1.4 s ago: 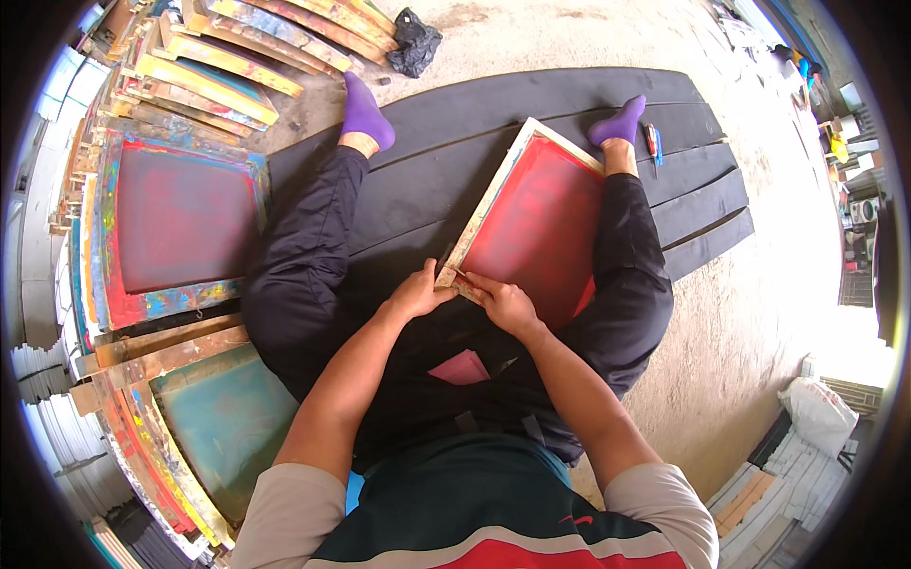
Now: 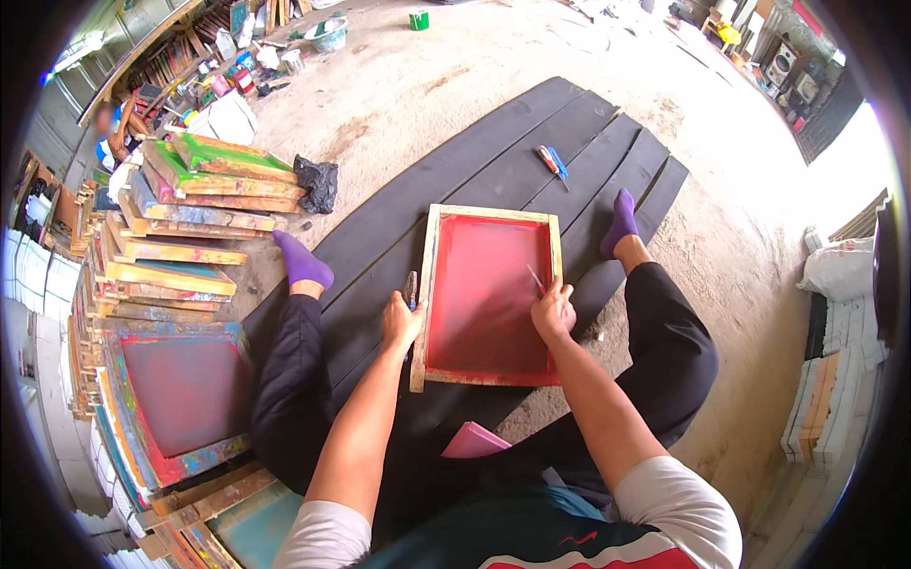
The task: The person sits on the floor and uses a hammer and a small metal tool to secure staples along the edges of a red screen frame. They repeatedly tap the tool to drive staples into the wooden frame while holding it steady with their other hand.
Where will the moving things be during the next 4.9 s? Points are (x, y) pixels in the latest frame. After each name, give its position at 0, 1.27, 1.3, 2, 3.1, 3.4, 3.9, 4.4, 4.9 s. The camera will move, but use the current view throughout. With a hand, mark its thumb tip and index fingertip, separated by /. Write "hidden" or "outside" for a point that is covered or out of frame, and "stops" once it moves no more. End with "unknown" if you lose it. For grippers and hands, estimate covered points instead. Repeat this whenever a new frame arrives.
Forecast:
wooden screen frame with bright red mesh: (488, 297) (457, 285) (457, 285) (457, 277) (467, 246) stops
dark-handled pliers: (411, 292) (433, 347) (433, 347) (405, 324) (431, 342) (434, 344) (487, 346) (525, 349) (548, 344)
thin metal screwdriver: (538, 282) (467, 217) (467, 217) (548, 264) (436, 298) (430, 321) (437, 321) (443, 321) (458, 318)
left hand: (424, 303)/(401, 299) (450, 338)/(430, 348) (450, 338)/(430, 348) (410, 337)/(405, 316) (407, 310)/(433, 316) (416, 314)/(439, 322) (474, 314)/(494, 319) (484, 324)/(479, 296) (488, 327)/(479, 298)
right hand: (540, 299)/(556, 280) (488, 223)/(483, 212) (487, 225)/(482, 212) (536, 281)/(561, 276) (443, 320)/(443, 313) (441, 343)/(445, 333) (485, 352)/(486, 353) (518, 344)/(515, 343) (541, 343)/(541, 346)

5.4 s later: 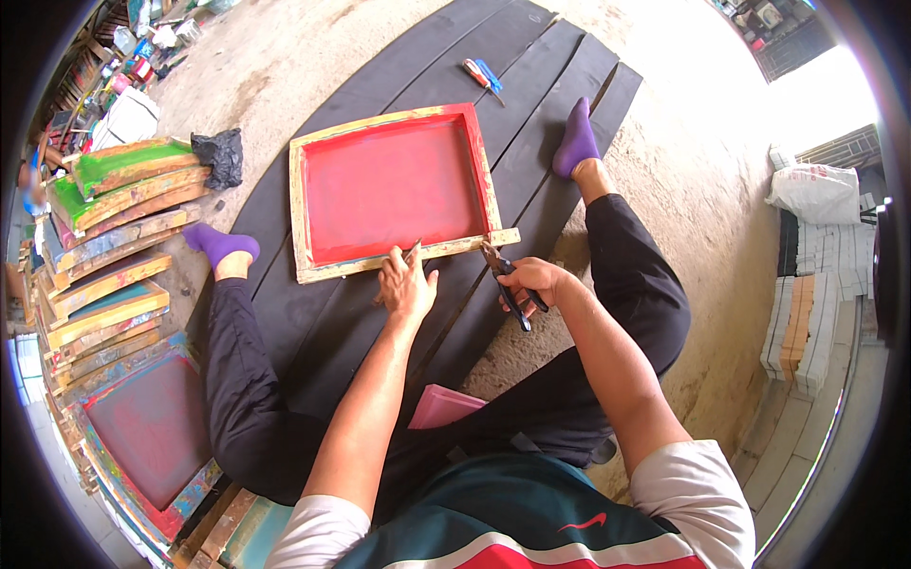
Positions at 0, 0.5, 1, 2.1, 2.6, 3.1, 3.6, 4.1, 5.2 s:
dark-handled pliers: (507, 280) (494, 284) (487, 277) (429, 299) (385, 323) (420, 308) (485, 284) (502, 279) (496, 270)
thin metal screwdriver: (399, 270) (400, 269) (390, 278) (381, 303) (331, 332) (283, 318) hidden hidden hidden
left hand: (433, 274)/(415, 243) (431, 274)/(414, 242) (431, 274)/(412, 240) (399, 278)/(404, 283) (338, 305)/(341, 311) (289, 293)/(291, 302) (400, 279)/(392, 264) (442, 284)/(431, 259) (446, 282)/(433, 256)
right hand: (498, 279)/(500, 284) (478, 280)/(481, 294) (483, 282)/(488, 290) (443, 307)/(447, 299) (391, 332)/(402, 323) (414, 318)/(427, 322) (472, 284)/(473, 294) (491, 283)/(496, 290) (500, 281)/(508, 283)

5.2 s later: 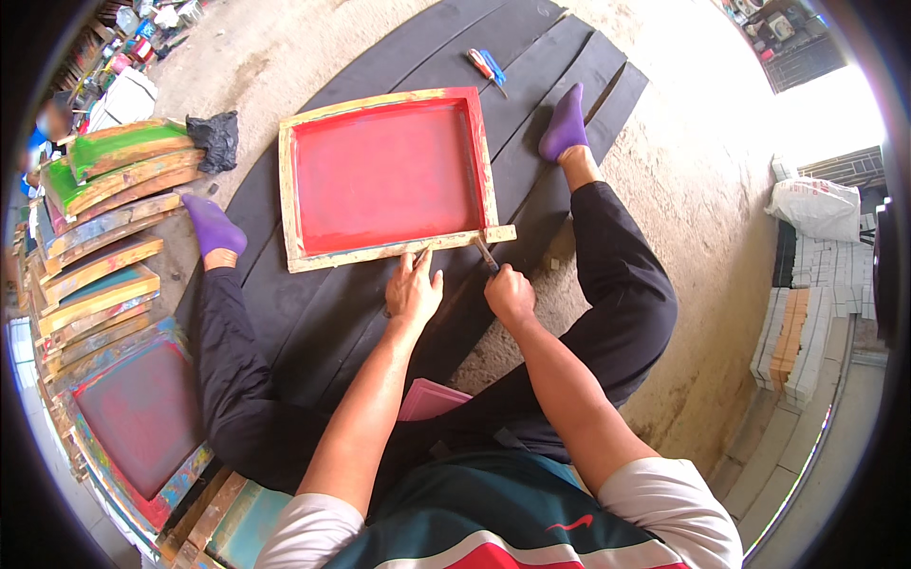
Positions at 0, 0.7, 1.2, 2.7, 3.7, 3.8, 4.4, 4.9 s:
dark-handled pliers: (491, 265) (492, 258) (488, 260) (389, 308) (483, 264) (484, 264) (481, 270) (481, 271)
thin metal screwdriver: hidden hidden hidden (271, 309) (343, 287) (345, 287) (352, 291) (358, 290)
left hand: (440, 275)/(427, 248) (428, 268)/(426, 235) (429, 271)/(423, 236) (289, 289)/(287, 295) (368, 281)/(360, 285) (369, 283)/(361, 286) (377, 286)/(368, 291) (382, 286)/(373, 291)
right hand: (495, 276)/(503, 279) (498, 276)/(500, 277) (488, 273)/(492, 274) (379, 314)/(388, 318) (476, 276)/(491, 277) (478, 274)/(493, 274) (470, 275)/(479, 290) (468, 276)/(477, 291)

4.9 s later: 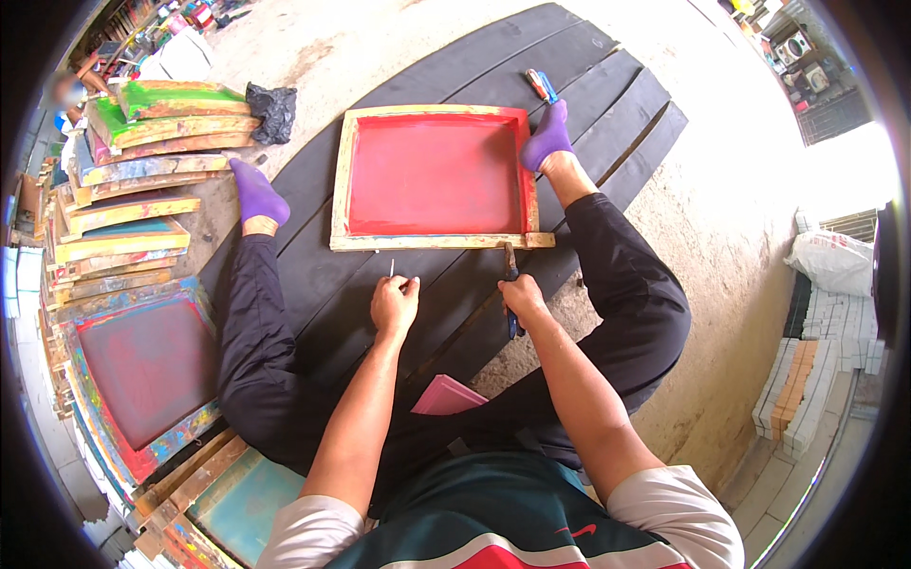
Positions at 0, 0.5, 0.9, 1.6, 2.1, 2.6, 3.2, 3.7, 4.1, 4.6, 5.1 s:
dark-handled pliers: (512, 280) (511, 278) (511, 276) (444, 301) (397, 307) (462, 287) (515, 277) (516, 274) (512, 272) (522, 276) (526, 271)
thin metal screwdriver: (391, 280) (396, 282) (409, 278) (404, 282) (343, 287) (313, 284) (386, 280) (395, 283) (404, 279) (406, 281) (415, 280)
left hand: (416, 280)/(406, 284) (422, 282)/(412, 286) (434, 278)/(425, 283) (423, 260)/(423, 263) (355, 263)/(355, 275) (326, 267)/(325, 276) (408, 273)/(403, 277) (418, 276)/(412, 281) (428, 273)/(422, 278) (429, 276)/(423, 281) (439, 274)/(433, 280)
right hand: (500, 283)/(507, 298) (500, 281)/(508, 297) (505, 287)/(505, 287) (437, 312)/(441, 313) (392, 312)/(393, 311) (453, 290)/(456, 294) (503, 278)/(506, 284) (505, 276)/(511, 289) (503, 276)/(512, 283) (508, 273)/(517, 286) (511, 269)/(521, 286)

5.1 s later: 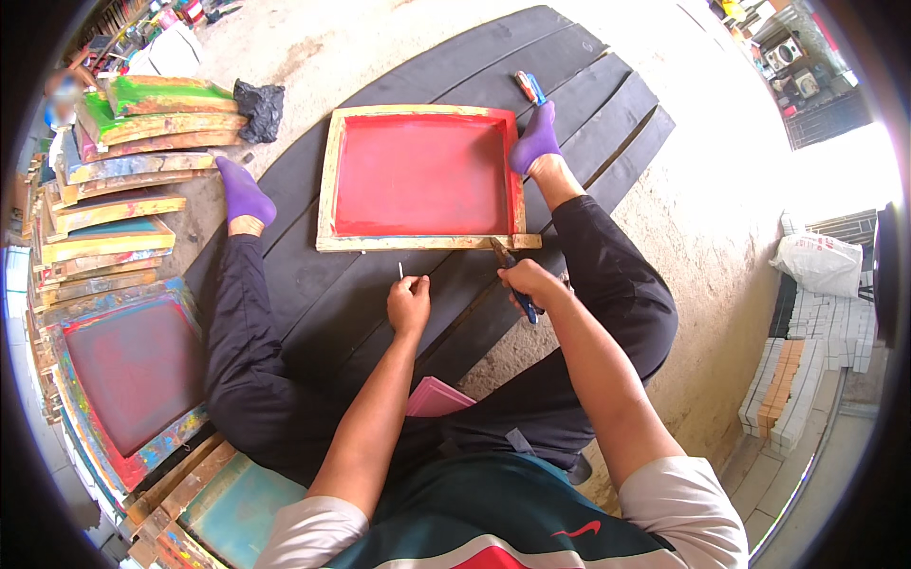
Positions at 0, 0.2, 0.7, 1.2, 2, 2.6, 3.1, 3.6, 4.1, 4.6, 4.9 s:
dark-handled pliers: (512, 273) (503, 272) (464, 286) (389, 300) (459, 292) (490, 282) (487, 278) (452, 295) (397, 306) (452, 290) (495, 282)
thin metal screwdriver: (401, 282) (404, 283) (411, 292) (347, 304) (309, 277) (364, 279) (374, 280) (396, 282) (340, 292) (287, 286) (315, 276)
left hand: (425, 276)/(419, 282) (428, 277)/(421, 283) (424, 264)/(427, 270) (352, 274)/(355, 278) (331, 262)/(326, 270) (389, 272)/(383, 277) (400, 275)/(393, 279) (417, 265)/(415, 263) (349, 265)/(350, 273) (299, 270)/(298, 274) (335, 262)/(332, 264)
right hand: (497, 271)/(508, 287) (496, 276)/(505, 283) (456, 291)/(469, 289) (388, 315)/(400, 309) (448, 298)/(456, 305) (478, 283)/(486, 292) (475, 282)/(481, 293) (441, 302)/(444, 312) (389, 313)/(397, 317) (442, 293)/(447, 299) (480, 282)/(486, 292)

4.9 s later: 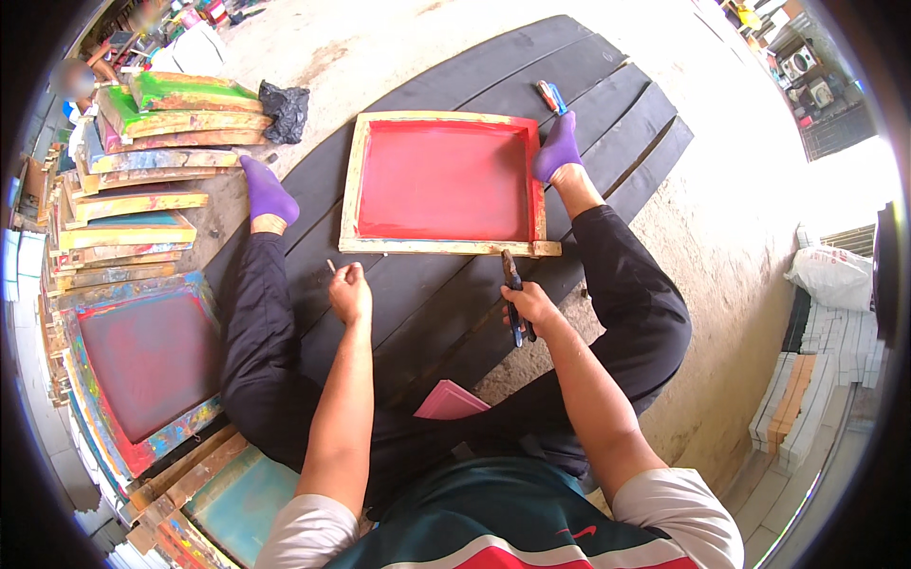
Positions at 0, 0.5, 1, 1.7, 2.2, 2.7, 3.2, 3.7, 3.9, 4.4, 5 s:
dark-handled pliers: (514, 289) (521, 280) (510, 278) (455, 296) (426, 303) (489, 292) (498, 286) stops
thin metal screwdriver: (336, 276) (392, 278) (405, 280) (412, 299) (350, 297) (341, 278) (384, 284) (395, 288) (399, 285) (411, 287) (415, 290)
left hand: (357, 263)/(353, 265) (415, 272)/(411, 273) (428, 274)/(423, 274) (428, 271)/(430, 280) (360, 269)/(361, 275) (362, 265)/(360, 274) (409, 278)/(403, 284) (418, 282)/(412, 289) (423, 280)/(416, 288) (433, 281)/(429, 289) (437, 284)/(433, 291)
right hand: (499, 288)/(505, 298) (507, 277)/(513, 289) (502, 281)/(514, 293) (451, 305)/(467, 304) (418, 314)/(431, 313) (475, 295)/(480, 304) (487, 288)/(494, 302) (488, 288)/(496, 299) (485, 286)/(488, 297) (492, 286)/(505, 291) (491, 285)/(501, 298)

